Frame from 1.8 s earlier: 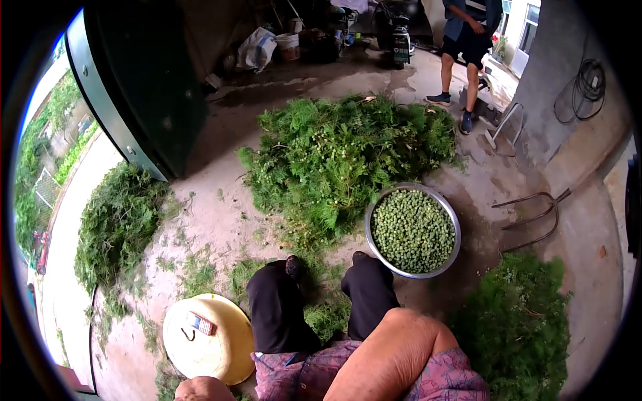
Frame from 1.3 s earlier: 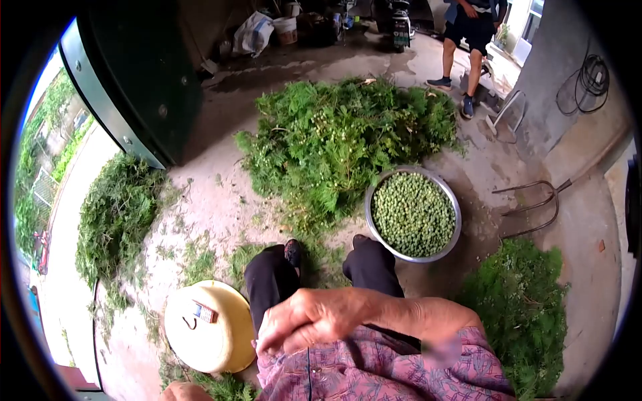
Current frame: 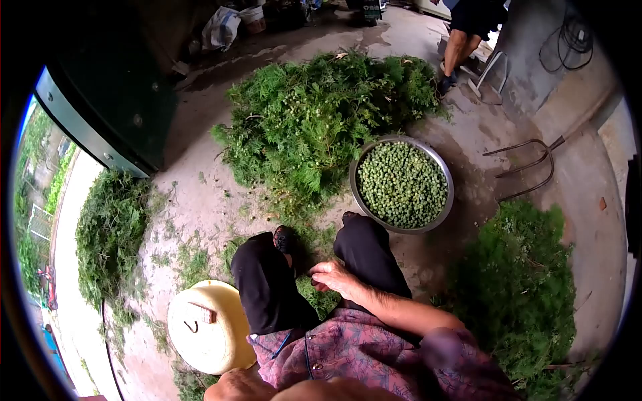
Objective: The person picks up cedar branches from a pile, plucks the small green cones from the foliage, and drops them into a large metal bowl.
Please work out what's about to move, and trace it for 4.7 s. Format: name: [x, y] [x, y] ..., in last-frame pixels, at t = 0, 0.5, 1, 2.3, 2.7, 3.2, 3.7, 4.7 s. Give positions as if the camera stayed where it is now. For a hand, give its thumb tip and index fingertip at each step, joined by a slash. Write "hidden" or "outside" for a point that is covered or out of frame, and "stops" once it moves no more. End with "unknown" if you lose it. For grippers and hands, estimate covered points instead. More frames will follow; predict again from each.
green cedar branch: hidden hidden hidden hidden hidden [312, 176] [312, 176] [271, 174]
right hand: [312, 277]/[308, 276] [306, 280]/[300, 280] [305, 281]/[299, 279] [306, 278]/[302, 277] [287, 234]/[287, 235] [322, 181]/[323, 176] [328, 184]/[324, 184] [262, 167]/[260, 162]

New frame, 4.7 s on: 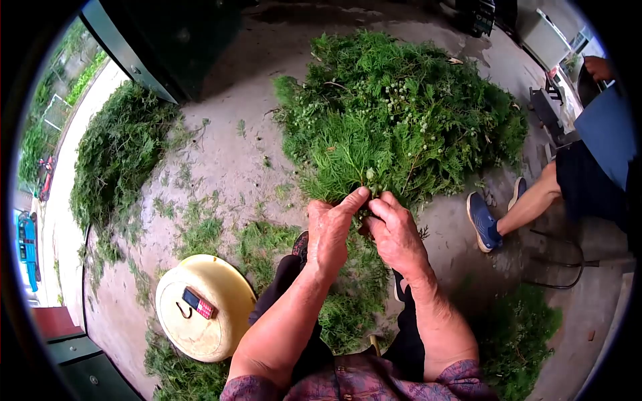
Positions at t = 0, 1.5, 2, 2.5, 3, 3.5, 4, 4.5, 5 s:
green cedar branch: [353, 195] [381, 212] [379, 210] [379, 213] [380, 219] [358, 244] [348, 255] [383, 250] [369, 242]
handful of small green cones: hidden hidden [427, 201] [425, 202] [425, 202] [449, 203] [431, 234] [444, 209] [454, 206]
left hand: [363, 190]/[363, 186] [414, 207]/[413, 199] [396, 196]/[397, 200] [403, 195]/[402, 199] [414, 195]/[412, 212] [375, 176]/[384, 191] [367, 176]/[385, 202] [425, 203]/[415, 200] [387, 182]/[384, 187]
right hand: [370, 218]/[370, 209] [421, 206]/[424, 195] [423, 212]/[424, 190] [413, 210]/[424, 188] [418, 206]/[419, 193] [461, 190]/[451, 194] [399, 243]/[403, 216] [425, 200]/[428, 190] [462, 191]/[456, 181]

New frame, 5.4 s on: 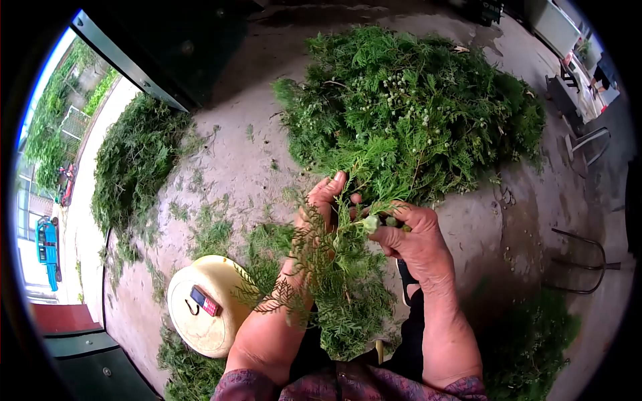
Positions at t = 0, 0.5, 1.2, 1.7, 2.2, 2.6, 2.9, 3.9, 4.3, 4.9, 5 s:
green cedar branch: [336, 246] [328, 241] [409, 165] [369, 178] [358, 180] [358, 183] [356, 190] [360, 185] [336, 185] [343, 181] [349, 183]
handful of small green cones: [393, 223] [373, 233] [391, 218] [403, 207] [405, 226] [399, 223] [400, 226] [390, 226] [386, 226] [437, 211] [438, 208]
left hand: [339, 171]/[348, 177] [341, 203]/[357, 186] [392, 239]/[379, 186] [371, 203]/[369, 194] [357, 192]/[353, 187] [363, 197]/[363, 193] [359, 197]/[362, 198] [374, 207]/[360, 174] [357, 192]/[347, 175] [349, 188]/[345, 184] [354, 192]/[351, 187]
right hand: [371, 233]/[370, 214] [349, 233]/[352, 215] [407, 200]/[415, 191] [383, 203]/[383, 201] [399, 195]/[396, 194] [390, 197]/[387, 187] [396, 192]/[389, 188] [377, 210]/[377, 201] [370, 215]/[365, 212] [439, 180]/[429, 175] [439, 178]/[433, 172]

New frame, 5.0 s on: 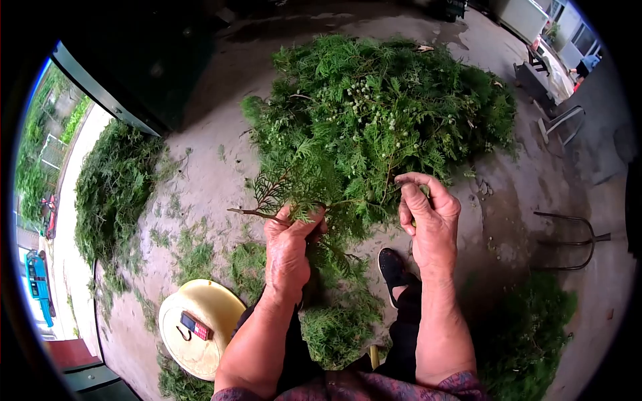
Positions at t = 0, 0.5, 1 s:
green cedar branch: [314, 200] [323, 205] [306, 215]
handful of small green cones: [404, 215] [406, 200] [417, 215]
left hand: [320, 208]/[316, 204] [328, 211]/[325, 209] [271, 188]/[280, 195]
right hand: [402, 186]/[396, 180] [387, 191]/[393, 192] [427, 182]/[412, 184]

